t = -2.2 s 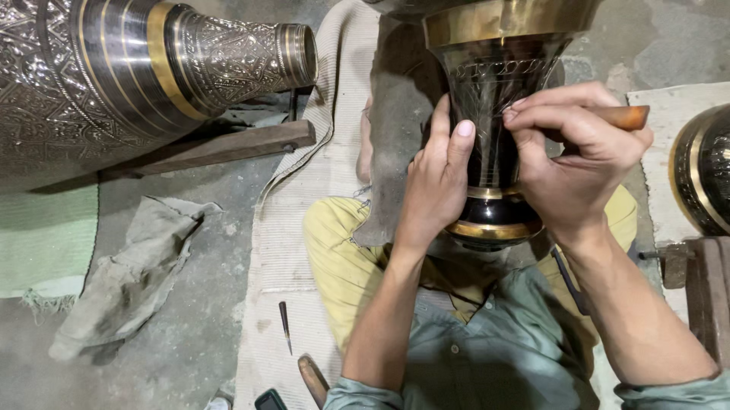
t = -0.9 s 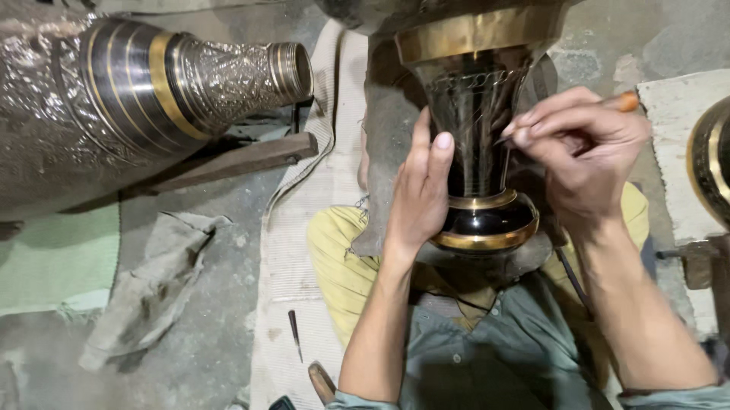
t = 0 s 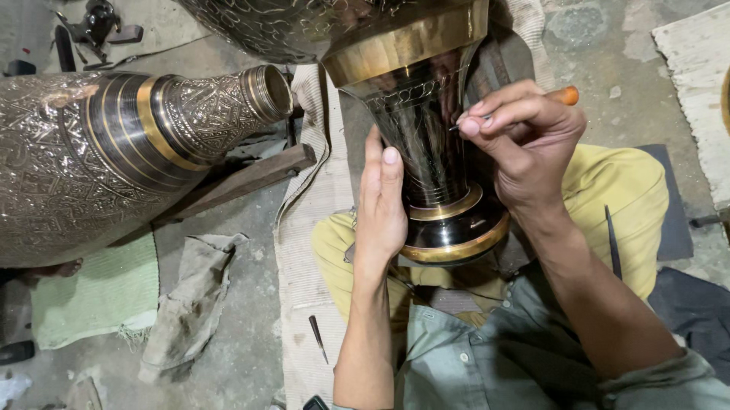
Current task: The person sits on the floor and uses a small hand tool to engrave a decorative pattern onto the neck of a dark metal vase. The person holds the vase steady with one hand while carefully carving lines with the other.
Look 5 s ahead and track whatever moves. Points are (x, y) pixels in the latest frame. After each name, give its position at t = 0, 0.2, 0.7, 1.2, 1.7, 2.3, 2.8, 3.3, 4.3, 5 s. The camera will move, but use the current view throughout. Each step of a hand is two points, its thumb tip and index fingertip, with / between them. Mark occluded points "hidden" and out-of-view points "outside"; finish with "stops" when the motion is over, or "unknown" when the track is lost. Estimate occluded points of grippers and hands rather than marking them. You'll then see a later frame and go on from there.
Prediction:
engraving tool with orange wooden handle: (516, 110) (515, 111) (516, 115) (512, 126) (521, 138) (485, 181) (508, 178) (511, 121) (476, 127) (484, 128)
left hand: (387, 151)/(386, 116) (388, 150)/(383, 116) (388, 147)/(381, 114) (387, 147)/(378, 118) (410, 154)/(386, 105) (389, 148)/(417, 133) (409, 172)/(396, 119) (400, 195)/(390, 122) (403, 188)/(377, 121) (402, 190)/(377, 124)
right hand: (466, 123)/(484, 133) (467, 124)/(488, 134) (469, 131)/(491, 142) (465, 142)/(483, 156) (485, 151)/(508, 162) (444, 204)/(458, 214) (475, 191)/(493, 204) (459, 139)/(461, 147) (441, 148)/(425, 159) (452, 154)/(440, 162)

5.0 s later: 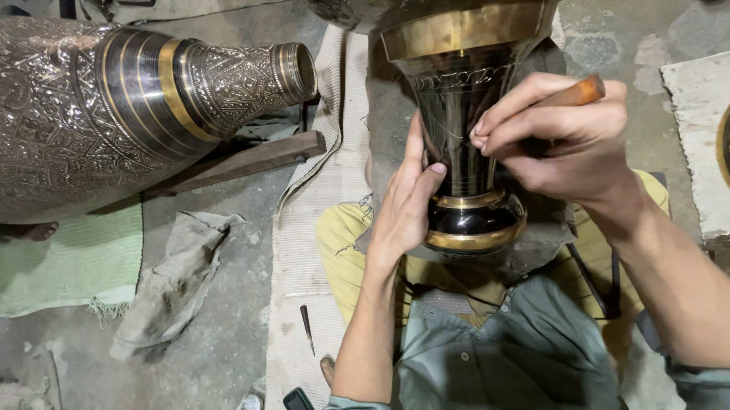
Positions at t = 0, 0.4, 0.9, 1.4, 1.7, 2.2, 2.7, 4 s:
engraving tool with orange wooden handle: (538, 110) (545, 116) (550, 115) (547, 119) (546, 129) (545, 136) (546, 139) (546, 106)
left hand: (436, 172)/(416, 105) (436, 169)/(419, 103) (435, 164)/(417, 104) (434, 164)/(414, 103) (433, 175)/(418, 102) (433, 178)/(418, 101) (465, 200)/(418, 99) (474, 191)/(416, 97)
right hand: (499, 136)/(489, 140) (500, 141)/(496, 148) (498, 139)/(504, 148) (493, 142)/(505, 151) (493, 153)/(508, 162) (490, 158)/(508, 168) (495, 158)/(510, 170) (503, 124)/(498, 136)

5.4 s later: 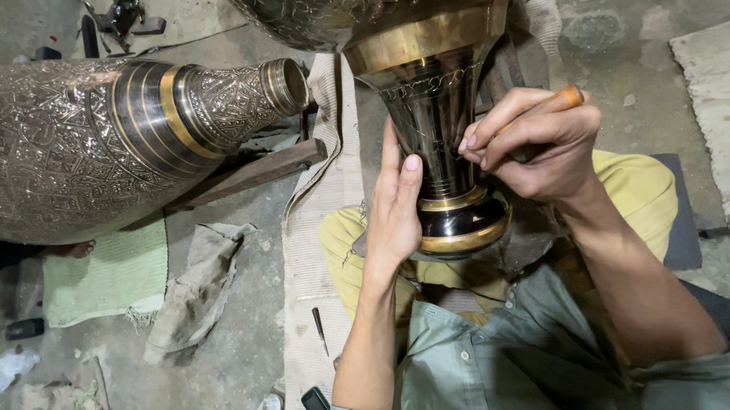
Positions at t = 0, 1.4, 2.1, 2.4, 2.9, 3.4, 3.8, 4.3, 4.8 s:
large dark metal vase with gold bands: (429, 93) (432, 92) (434, 93) (424, 96) (422, 100) (421, 103) (422, 105) (419, 109) (425, 106)
engraving tool with orange wooden handle: (521, 124) (530, 139) (518, 171) (511, 165) (500, 171) (488, 181) (489, 182) (486, 187) (474, 193)
left hand: (411, 156)/(392, 112) (416, 155)/(394, 109) (401, 171)/(401, 113) (402, 180)/(398, 116) (399, 185)/(396, 122) stops
right hand: (466, 149)/(485, 160) (484, 161)/(499, 175) (464, 161)/(469, 161) (459, 156)/(468, 146) (456, 157)/(458, 151) (454, 173)/(440, 167) (455, 173)/(441, 167) (454, 181)/(437, 176) (451, 185)/(424, 179)

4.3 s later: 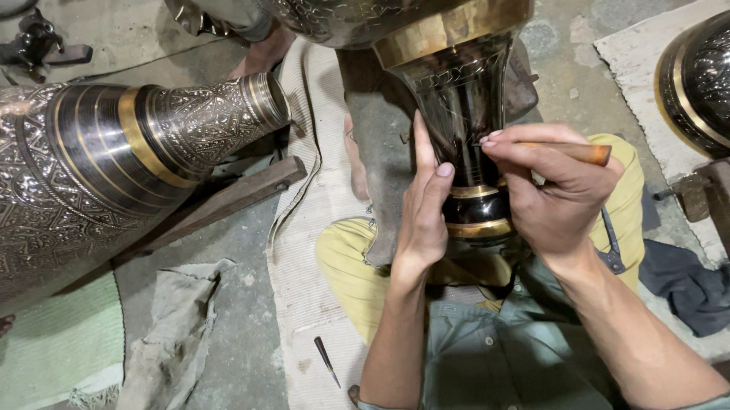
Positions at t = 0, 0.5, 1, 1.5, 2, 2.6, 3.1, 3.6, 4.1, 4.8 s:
engraving tool with orange wooden handle: (542, 149) (537, 154) (531, 158) (527, 163) (526, 164) (556, 152) (556, 136) (551, 138) (549, 143) (542, 157)
right hand: (502, 152)/(494, 146) (505, 154)/(485, 149) (496, 155)/(480, 151) (500, 171)/(479, 164) (501, 177)/(480, 167) (511, 149)/(505, 149) (502, 134)/(504, 129) (501, 135)/(499, 131) (505, 146)/(496, 142) (503, 157)/(487, 156)

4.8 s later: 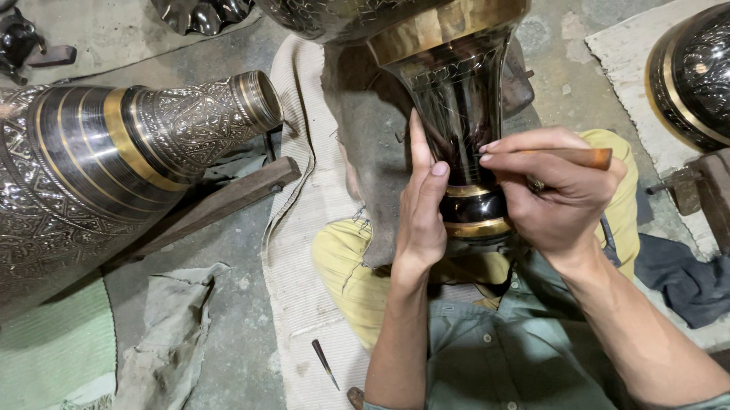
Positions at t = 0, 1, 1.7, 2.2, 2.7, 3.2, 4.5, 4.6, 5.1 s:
engraving tool with orange wooden handle: (544, 155) (551, 104) (557, 107) (555, 104) (556, 108) (551, 110) stops
left hand: (436, 164)/(411, 109) (438, 163)/(412, 109) (445, 166)/(412, 114) (447, 167)/(410, 117) (448, 168)/(410, 119) (450, 167)/(408, 121) (447, 171)/(407, 124) (446, 174)/(406, 123) (448, 171)/(412, 111)
right hand: (504, 155)/(488, 155) (503, 122)/(506, 113) (508, 124)/(509, 129) (511, 125)/(512, 130) (510, 130)/(513, 138) (520, 138)/(515, 146) (526, 146)/(524, 156) (524, 148)/(523, 157) (502, 138)/(506, 142)

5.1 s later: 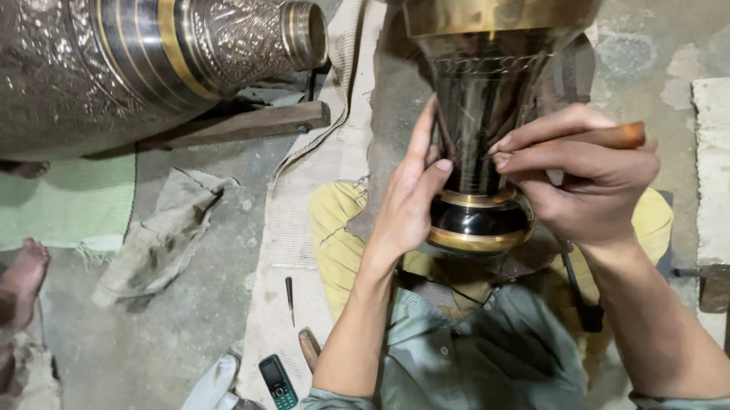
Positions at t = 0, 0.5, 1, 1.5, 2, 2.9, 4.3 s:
engraving tool with orange wooden handle: (567, 143) (563, 144) (568, 144) (569, 149) (570, 146) (570, 152) (551, 201)
right hand: (509, 155)/(507, 160) (511, 150)/(502, 160) (514, 148)/(509, 162) (518, 161)/(508, 166) (526, 166)/(513, 171) (523, 160)/(510, 171) (506, 184)/(504, 182)

